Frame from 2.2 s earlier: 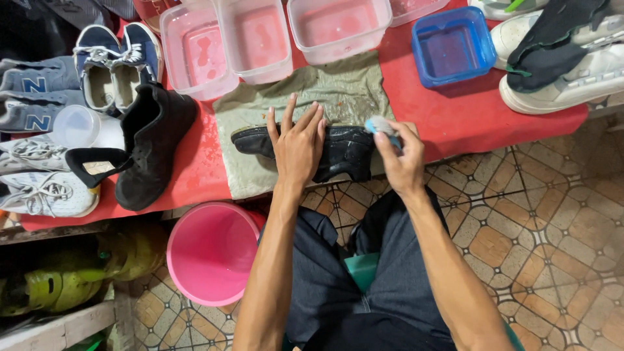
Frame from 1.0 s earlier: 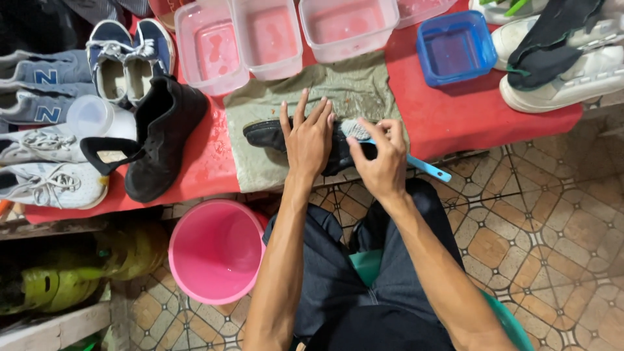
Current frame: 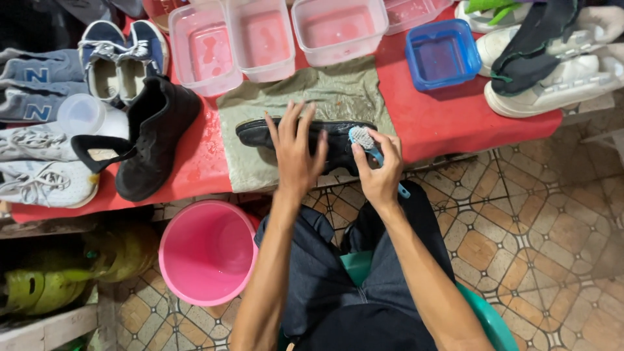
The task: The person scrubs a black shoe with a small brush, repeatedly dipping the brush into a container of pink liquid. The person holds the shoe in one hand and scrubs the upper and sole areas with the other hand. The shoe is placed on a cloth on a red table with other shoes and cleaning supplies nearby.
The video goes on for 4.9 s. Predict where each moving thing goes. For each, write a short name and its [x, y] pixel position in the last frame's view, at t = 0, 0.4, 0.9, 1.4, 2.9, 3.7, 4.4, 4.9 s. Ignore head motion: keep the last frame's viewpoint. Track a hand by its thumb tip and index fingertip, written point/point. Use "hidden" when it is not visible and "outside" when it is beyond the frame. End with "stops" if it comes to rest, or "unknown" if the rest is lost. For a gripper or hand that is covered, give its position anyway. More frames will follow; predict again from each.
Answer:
black leather shoe: [317, 143] [317, 143] [295, 125] [306, 137] [307, 143] [316, 140] [323, 136] [323, 138]
small blue scrub brush: [372, 151] [382, 146] [372, 131] [357, 137] [334, 150] [348, 140] [375, 133] [378, 134]
left hand: [323, 131]/[315, 104] [369, 183]/[362, 177] [337, 142]/[308, 130] [309, 102]/[292, 109] [304, 106]/[291, 115] [316, 98]/[299, 109] [327, 91]/[313, 105] [332, 94]/[318, 108]
right hand: [355, 145]/[369, 131] [364, 143]/[375, 129] [355, 129]/[362, 115] [342, 146]/[343, 119] [326, 171]/[316, 139] [331, 165]/[323, 131] [347, 152]/[343, 122] [349, 153]/[345, 128]

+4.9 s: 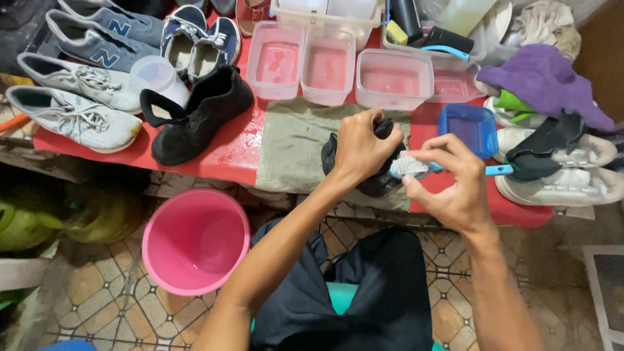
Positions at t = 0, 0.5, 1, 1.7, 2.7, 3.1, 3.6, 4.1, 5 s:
black leather shoe: [369, 162] [374, 158] [377, 162] [368, 166] [345, 164] [345, 164] [344, 170] [342, 173] [331, 164]
small blue scrub brush: [434, 168] [437, 173] [451, 167] [420, 177] [382, 182] [401, 174] [394, 170] [378, 178] [372, 168]
left hand: [397, 127]/[380, 134] [402, 123]/[384, 130] [404, 128]/[386, 136] [394, 133]/[374, 137] [357, 136]/[343, 140] [352, 134]/[340, 139] [353, 143]/[340, 147] [353, 147]/[340, 151] [331, 134]/[321, 141]
right hand: [403, 176]/[407, 155] [398, 182]/[406, 158] [418, 170]/[428, 148] [399, 190]/[406, 164] [361, 200]/[365, 170] [381, 190]/[388, 162] [377, 183]/[378, 160] [370, 190]/[369, 168] [371, 171]/[364, 159]

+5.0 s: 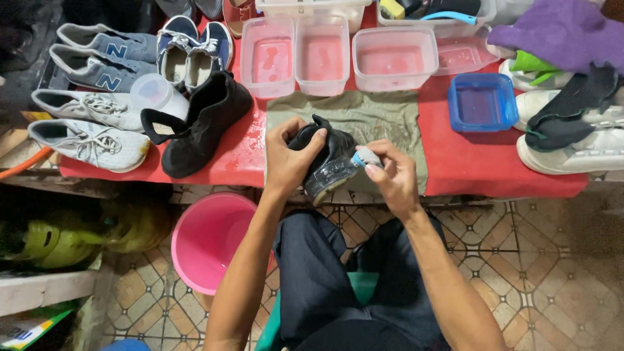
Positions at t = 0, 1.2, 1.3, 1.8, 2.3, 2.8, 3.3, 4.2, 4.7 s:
black leather shoe: [327, 161] [372, 159] [370, 155] [375, 150] [363, 151] [356, 154] [363, 159] [355, 169] [349, 171]
small blue scrub brush: [369, 161] [442, 153] [429, 164] [426, 163] [417, 156] [401, 159] [429, 155] [396, 170] [384, 174]
left hand: [323, 130]/[314, 138] [389, 118]/[373, 127] [390, 116]/[375, 127] [383, 112]/[367, 123] [363, 115]/[349, 127] [353, 120]/[343, 130] [365, 126]/[353, 136] [358, 138]/[347, 147] [355, 140]/[342, 148]
right hand: [366, 165]/[360, 152] [406, 164]/[411, 138] [392, 181]/[397, 155] [397, 183]/[400, 154] [395, 169]/[400, 139] [389, 170]/[389, 149] [395, 173]/[401, 145] [390, 176]/[387, 160] [377, 186]/[374, 165]

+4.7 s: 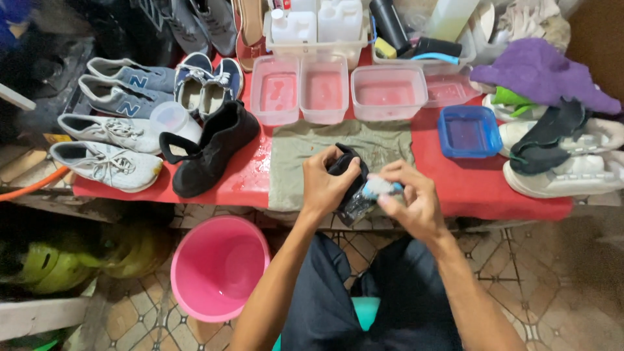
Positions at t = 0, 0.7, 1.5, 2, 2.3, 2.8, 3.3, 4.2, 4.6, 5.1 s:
black leather shoe: [352, 187] [314, 189] [354, 137] [353, 143] [344, 149] [346, 158] [346, 173] [345, 179] [340, 185] [338, 180]
small blue scrub brush: [384, 189] [353, 190] [419, 170] [404, 149] [383, 146] [374, 137] [385, 153] [381, 164] [375, 174] [375, 174]
left hand: [357, 159]/[346, 167] [302, 177]/[296, 183] [355, 117]/[325, 94] [367, 157]/[329, 141] [354, 165]/[358, 107] [356, 162]/[332, 112] [360, 172]/[332, 141] [365, 176]/[337, 154] [356, 182]/[332, 161] [356, 184]/[329, 160]
right hand: [378, 199]/[375, 182] [347, 195]/[342, 183] [411, 173]/[420, 156] [394, 151]/[394, 130] [375, 149]/[375, 130] [370, 142]/[366, 126] [370, 156]/[374, 126] [362, 167]/[367, 140] [350, 175]/[361, 144] [351, 177]/[360, 148]

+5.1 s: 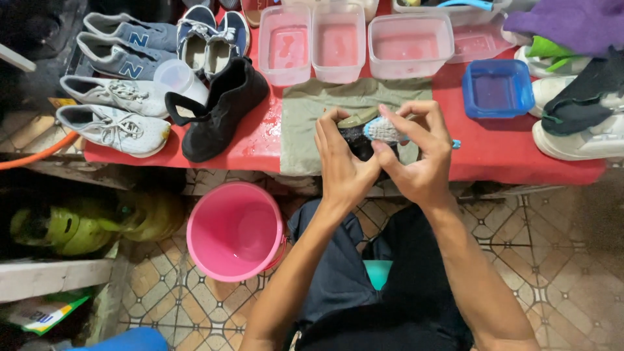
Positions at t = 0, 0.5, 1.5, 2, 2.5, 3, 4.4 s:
black leather shoe: [358, 141] [358, 147] [348, 143] [352, 149] [348, 155] stops
small blue scrub brush: [400, 134] [393, 135] [390, 128] [394, 129] [387, 130] [394, 133] [395, 135]
left hand: [378, 146]/[349, 120] [371, 152]/[344, 122] [359, 143]/[321, 121] [366, 150]/[331, 127] [362, 154]/[325, 134] [357, 157]/[321, 137] [356, 160]/[326, 135]
right hand: [372, 138]/[383, 105] [375, 144]/[382, 113] [362, 130]/[374, 100] [369, 130]/[378, 101] [369, 129]/[375, 105] [367, 129]/[373, 104] [364, 134]/[374, 105]

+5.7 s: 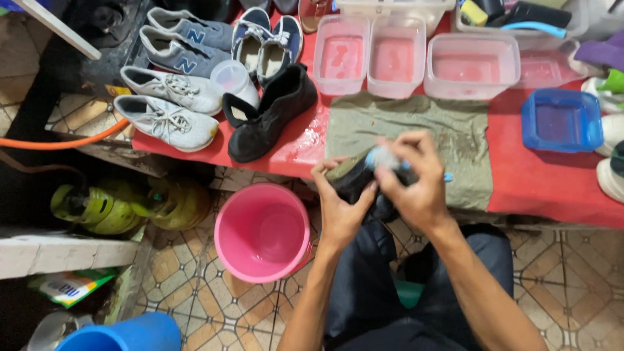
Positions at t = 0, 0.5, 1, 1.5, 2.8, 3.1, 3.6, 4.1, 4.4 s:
black leather shoe: [359, 183] [364, 186] [389, 187] [409, 183] [417, 156] [419, 152] [425, 154] [435, 153] [435, 168]
small blue scrub brush: [396, 164] [401, 169] [441, 172] [465, 171] [546, 151] [541, 151] [522, 145] [538, 147] [545, 153]
left hand: [378, 184]/[337, 166] [386, 182]/[348, 168] [407, 192]/[369, 171] [425, 188]/[391, 162] [416, 149]/[379, 130] [415, 150]/[381, 127] [421, 150]/[386, 128] [436, 149]/[401, 121] [438, 164]/[406, 137]
right hand: [379, 166]/[382, 146] [379, 170]/[379, 145] [417, 169]/[421, 145] [436, 169]/[448, 141] [569, 144]/[534, 134] [557, 147]/[528, 137] [537, 143]/[521, 150] [559, 146]/[525, 144] [574, 153]/[533, 149]

